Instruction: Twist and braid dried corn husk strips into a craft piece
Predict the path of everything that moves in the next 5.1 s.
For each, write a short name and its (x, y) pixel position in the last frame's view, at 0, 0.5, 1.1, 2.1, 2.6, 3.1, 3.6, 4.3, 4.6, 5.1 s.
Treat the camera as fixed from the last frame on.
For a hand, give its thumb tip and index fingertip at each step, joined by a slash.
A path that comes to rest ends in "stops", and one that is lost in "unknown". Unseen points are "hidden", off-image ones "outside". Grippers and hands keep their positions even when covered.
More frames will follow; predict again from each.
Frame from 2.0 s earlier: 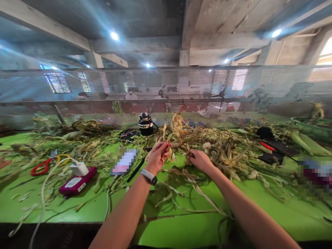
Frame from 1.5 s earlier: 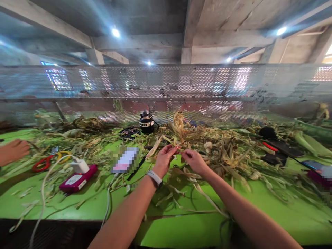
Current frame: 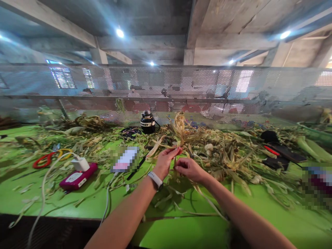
corn husk strip braid: (178, 151) (181, 148) (181, 149) (184, 153) (183, 154) (182, 149) (182, 147) (186, 155) stops
left hand: (181, 149)/(179, 148) (181, 150)/(179, 149) (180, 150)/(179, 148) (188, 158)/(187, 162) (188, 157)/(181, 163) (182, 151)/(182, 153) (182, 150)/(180, 151) (192, 164)/(193, 166) (188, 158)/(189, 159) (188, 157)/(186, 163)
right hand: (175, 169)/(179, 171) (184, 153)/(185, 157) (183, 156)/(184, 160) (186, 150)/(189, 159) (188, 148)/(190, 154) (188, 150)/(191, 155) (183, 154)/(187, 161) (185, 151)/(184, 156) (187, 148)/(187, 156) (191, 148)/(192, 152)

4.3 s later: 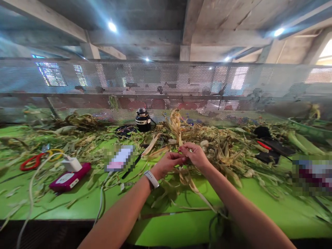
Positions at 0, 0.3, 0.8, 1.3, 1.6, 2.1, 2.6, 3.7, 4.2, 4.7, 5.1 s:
corn husk strip braid: (182, 151) (181, 150) (181, 152) (181, 153) (181, 150) (171, 147) (156, 138) (169, 146) (169, 143) (178, 145) (177, 146)
left hand: (188, 160)/(188, 162) (183, 155)/(184, 156) (183, 154)/(181, 159) (185, 156)/(182, 162) (181, 151)/(181, 154) (169, 142)/(168, 140) (152, 137)/(152, 129) (170, 141)/(169, 140) (170, 142)/(170, 142) (178, 148)/(177, 148) (179, 149)/(177, 147)
right hand: (180, 148)/(180, 153) (183, 145)/(182, 153) (186, 145)/(188, 149) (185, 144)/(187, 148) (193, 139)/(193, 142) (171, 160)/(172, 162) (179, 156)/(181, 159) (169, 159)/(170, 152) (175, 153)/(174, 157) (182, 147)/(182, 150) (181, 147)/(185, 144)

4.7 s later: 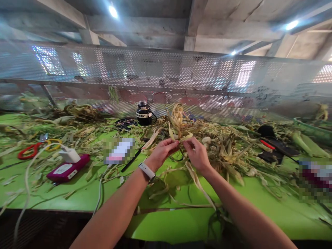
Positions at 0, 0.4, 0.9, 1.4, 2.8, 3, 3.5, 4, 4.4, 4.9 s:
corn husk strip braid: (180, 140) (179, 141) (173, 140) (181, 144) (179, 144) stops
left hand: (180, 144)/(179, 144) (181, 145)/(179, 143) (175, 143)/(174, 142) (181, 153)/(180, 151) (182, 152)/(177, 148) (182, 149)/(179, 144) (182, 145)/(180, 147) (178, 142)/(176, 145) (178, 142)/(176, 144) (180, 145)/(177, 147)
right hand: (185, 142)/(184, 146) (184, 143)/(187, 139) (183, 152)/(178, 147) (184, 144)/(183, 144) (180, 148)/(181, 148) (182, 144)/(183, 146) (183, 144)/(183, 145) (182, 146)/(182, 151) (180, 148)/(179, 152) (181, 147)/(180, 148)

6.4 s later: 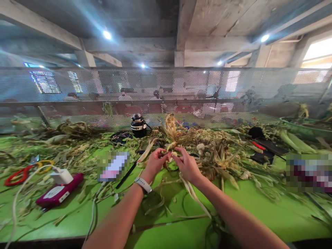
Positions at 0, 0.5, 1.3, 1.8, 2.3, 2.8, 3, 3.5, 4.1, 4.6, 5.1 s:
corn husk strip braid: (171, 151) (173, 157) (177, 165) (168, 152) (176, 157) (175, 158) (174, 157) (171, 158) (172, 159) (173, 161) (171, 168)
left hand: (172, 153)/(169, 155) (174, 158)/(172, 159) (176, 167)/(175, 169) (162, 152)/(162, 152) (175, 161)/(173, 162) (179, 161)/(175, 165) (178, 160)/(175, 163) (177, 160)/(172, 163) (178, 163)/(173, 164) (178, 164)/(174, 164) (173, 173)/(174, 172)
right hand: (174, 156)/(174, 150) (173, 159)/(173, 160) (176, 155)/(178, 155) (183, 152)/(182, 146) (183, 148)/(181, 153) (175, 155)/(174, 154) (174, 156)/(174, 154) (173, 159)/(171, 161) (172, 159)/(174, 158) (173, 157)/(174, 158) (171, 167)/(171, 163)

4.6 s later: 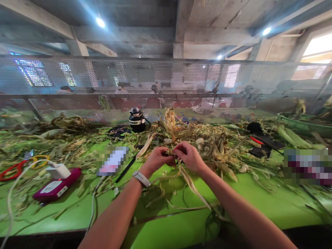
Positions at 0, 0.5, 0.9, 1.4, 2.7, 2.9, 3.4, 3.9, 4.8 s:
corn husk strip braid: (173, 155) (171, 162) (173, 165) (173, 165) (177, 170) (178, 171) (177, 172) (181, 166) (177, 151)
left hand: (179, 158)/(175, 159) (173, 167)/(174, 166) (171, 170)/(173, 172) (178, 171)/(173, 172) (184, 179)/(180, 178) (183, 181)/(181, 178) (184, 184)/(177, 182) (188, 172)/(188, 175) (175, 152)/(176, 151)
right hand: (174, 151)/(174, 152) (172, 161)/(171, 157) (173, 164)/(170, 163) (172, 160)/(172, 161) (171, 160)/(177, 165) (171, 163)/(178, 168) (176, 164)/(179, 170) (176, 149)/(180, 158) (180, 144)/(182, 152)

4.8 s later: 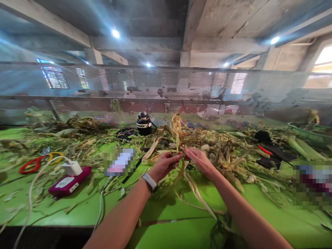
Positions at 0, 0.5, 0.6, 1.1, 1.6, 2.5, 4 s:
left hand: (181, 157)/(181, 156) (181, 154)/(180, 156) (180, 153)/(179, 155) (176, 150)/(178, 149) (174, 149)/(174, 148) (178, 154)/(180, 151) (188, 161)/(189, 165)
right hand: (185, 149)/(187, 157) (182, 156)/(184, 160) (183, 156)/(185, 159) (178, 161)/(181, 166) (183, 159)/(188, 166) (183, 151)/(185, 151) (182, 153)/(181, 156)

